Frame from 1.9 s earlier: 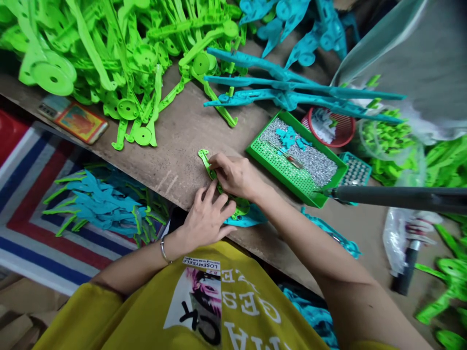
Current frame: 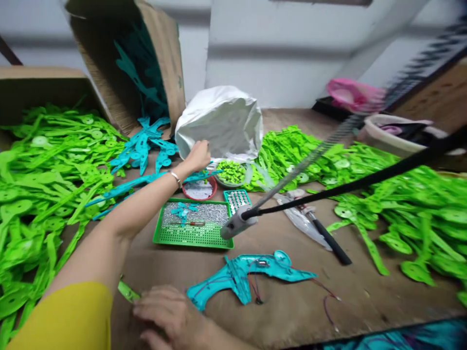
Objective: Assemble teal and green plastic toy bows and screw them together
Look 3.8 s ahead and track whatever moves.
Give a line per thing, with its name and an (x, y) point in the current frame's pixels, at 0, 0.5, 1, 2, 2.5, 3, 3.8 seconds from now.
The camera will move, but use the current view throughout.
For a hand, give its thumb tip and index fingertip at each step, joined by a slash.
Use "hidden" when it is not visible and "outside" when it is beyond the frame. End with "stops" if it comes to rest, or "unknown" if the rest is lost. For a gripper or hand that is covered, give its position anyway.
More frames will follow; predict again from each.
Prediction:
green bow limb base half: (131, 295) (136, 298) (141, 302) (141, 302) (141, 302) (148, 301) (153, 297)
translucent curved plastic insert: hidden hidden hidden (134, 281) (93, 329) (132, 319) (133, 318)

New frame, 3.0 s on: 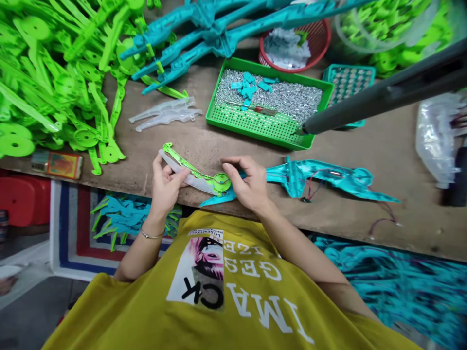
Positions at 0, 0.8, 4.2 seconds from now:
left hand: (190, 169)/(167, 152) (193, 171)/(171, 145) (70, 6)/(65, 11)
right hand: (225, 165)/(221, 164) (207, 193)/(205, 179) (216, 158)/(210, 159)

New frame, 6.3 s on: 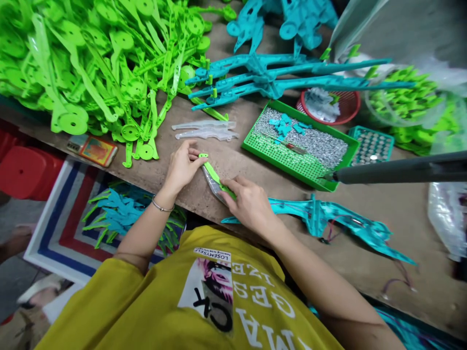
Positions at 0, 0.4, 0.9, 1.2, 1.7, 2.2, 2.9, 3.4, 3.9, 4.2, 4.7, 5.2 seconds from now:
grey electric screwdriver: (409, 170) (409, 170) (409, 170) (409, 170) (409, 170) (409, 170) (409, 170) (409, 170) (409, 170) (409, 170) outside (452, 147)
translucent curved plastic insert: (214, 187) (217, 194) (221, 194) (223, 194) (223, 186) (226, 183) (235, 182) (235, 190) (235, 185) stops
green bow limb cover half: (215, 176) (218, 182) (228, 191) (230, 191) (234, 185) (234, 181) (244, 183) (244, 188) (244, 185) (243, 183) (243, 183) (242, 179)
left hand: (205, 160)/(198, 144) (205, 159)/(199, 146) (212, 157)/(207, 154) (212, 153)/(207, 151) (247, 193)/(232, 186) (249, 188)/(232, 186) (255, 185)/(239, 180) (230, 140)/(222, 150) (255, 185)/(238, 173) (253, 182)/(237, 171) (253, 185)/(235, 171) (252, 183)/(233, 169)
right hand: (223, 189)/(220, 184) (209, 181)/(210, 165) (207, 177)/(208, 178) (208, 178)/(216, 178) (221, 177)/(221, 180) (255, 210)/(248, 197) (266, 211)/(257, 197) (264, 214)/(255, 202) (282, 196)/(281, 190) (378, 183)/outside (406, 143)/(422, 133) (369, 136)/(375, 133)

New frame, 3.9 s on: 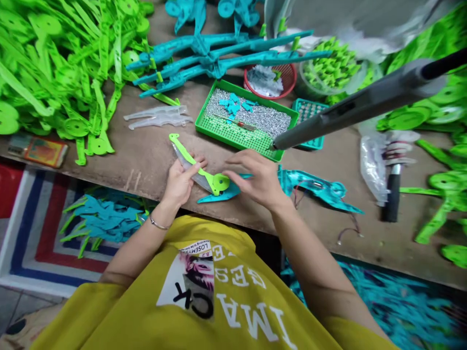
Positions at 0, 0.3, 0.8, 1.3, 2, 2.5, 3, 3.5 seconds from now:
grey electric screwdriver: (354, 110) (354, 110) (389, 90) (336, 104) (356, 101) (288, 194) (283, 211) hidden
right hand: (227, 172)/(226, 166) (289, 145)/(362, 118) (297, 105)/(311, 96) (282, 105)/(289, 102) (282, 105)/(291, 102) (224, 187)/(233, 174) (222, 195)/(228, 188) unknown

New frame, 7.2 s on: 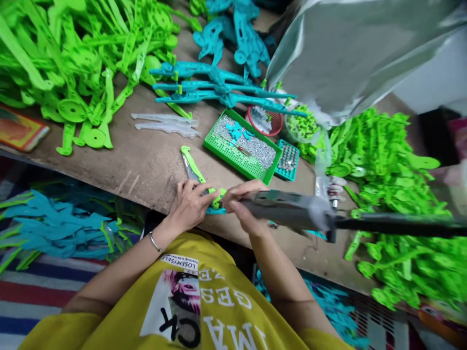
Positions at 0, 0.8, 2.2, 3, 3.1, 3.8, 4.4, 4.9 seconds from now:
grey electric screwdriver: (283, 208) (293, 127) (259, 156) (267, 107) (263, 103) (225, 99) (196, 107) (377, 152)
translucent curved plastic insert: (190, 173) (195, 171) (192, 172) (193, 170) (193, 170) (190, 169) (190, 173) (174, 164)
green bow limb cover half: (200, 177) (204, 174) (201, 174) (203, 174) (203, 174) (199, 172) (200, 174) (179, 164)
left hand: (210, 200)/(222, 193) (219, 212)/(228, 202) (219, 208)/(226, 203) (218, 209)/(227, 201) (219, 210)/(227, 200) (219, 209)/(226, 198) (220, 209)/(224, 200) (231, 212)/(234, 189)
right hand: (239, 196)/(247, 185) (256, 125)/(261, 125) (221, 156)/(227, 147) (232, 110)/(237, 111) (231, 109)/(236, 110) (193, 111)/(201, 113) (170, 129)/(179, 127) (313, 156)/(315, 145)

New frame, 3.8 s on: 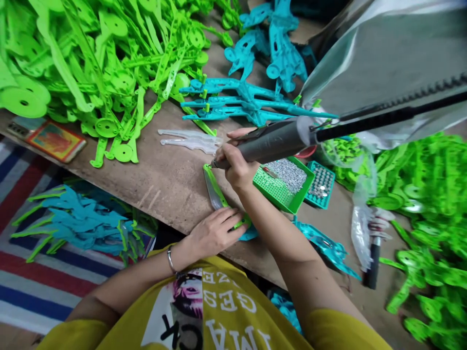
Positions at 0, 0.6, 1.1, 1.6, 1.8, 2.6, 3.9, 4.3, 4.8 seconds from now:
grey electric screwdriver: (269, 143) (232, 145) outside (424, 217) (415, 200) stops
translucent curved plastic insert: (212, 194) (212, 198) (197, 187) stops
green bow limb cover half: (221, 196) (222, 199) (201, 186) stops
green limb piece with disc: hidden hidden hidden hidden hidden (442, 276) (437, 315) (354, 237) (354, 237)
thin red and black wire: hidden hidden hidden hidden (329, 272) (329, 272) (384, 251) (356, 244) (322, 235)
left hand: (239, 236)/(247, 224) (239, 236)/(245, 226) (251, 240)/(257, 215) (220, 221)/(226, 200) (217, 219)/(223, 196) (302, 253)/(330, 257) (368, 251)/(362, 248) (350, 250)/(341, 240) (322, 245)/(309, 234)
right hand: (224, 141)/(231, 140) (197, 155)/(206, 152) (365, 199)/(368, 185) (343, 205)/(367, 183) (350, 226)/(372, 204) (437, 287)/(428, 276) (425, 325)/(423, 316) (382, 253)/(378, 237) (440, 285)/(428, 268)

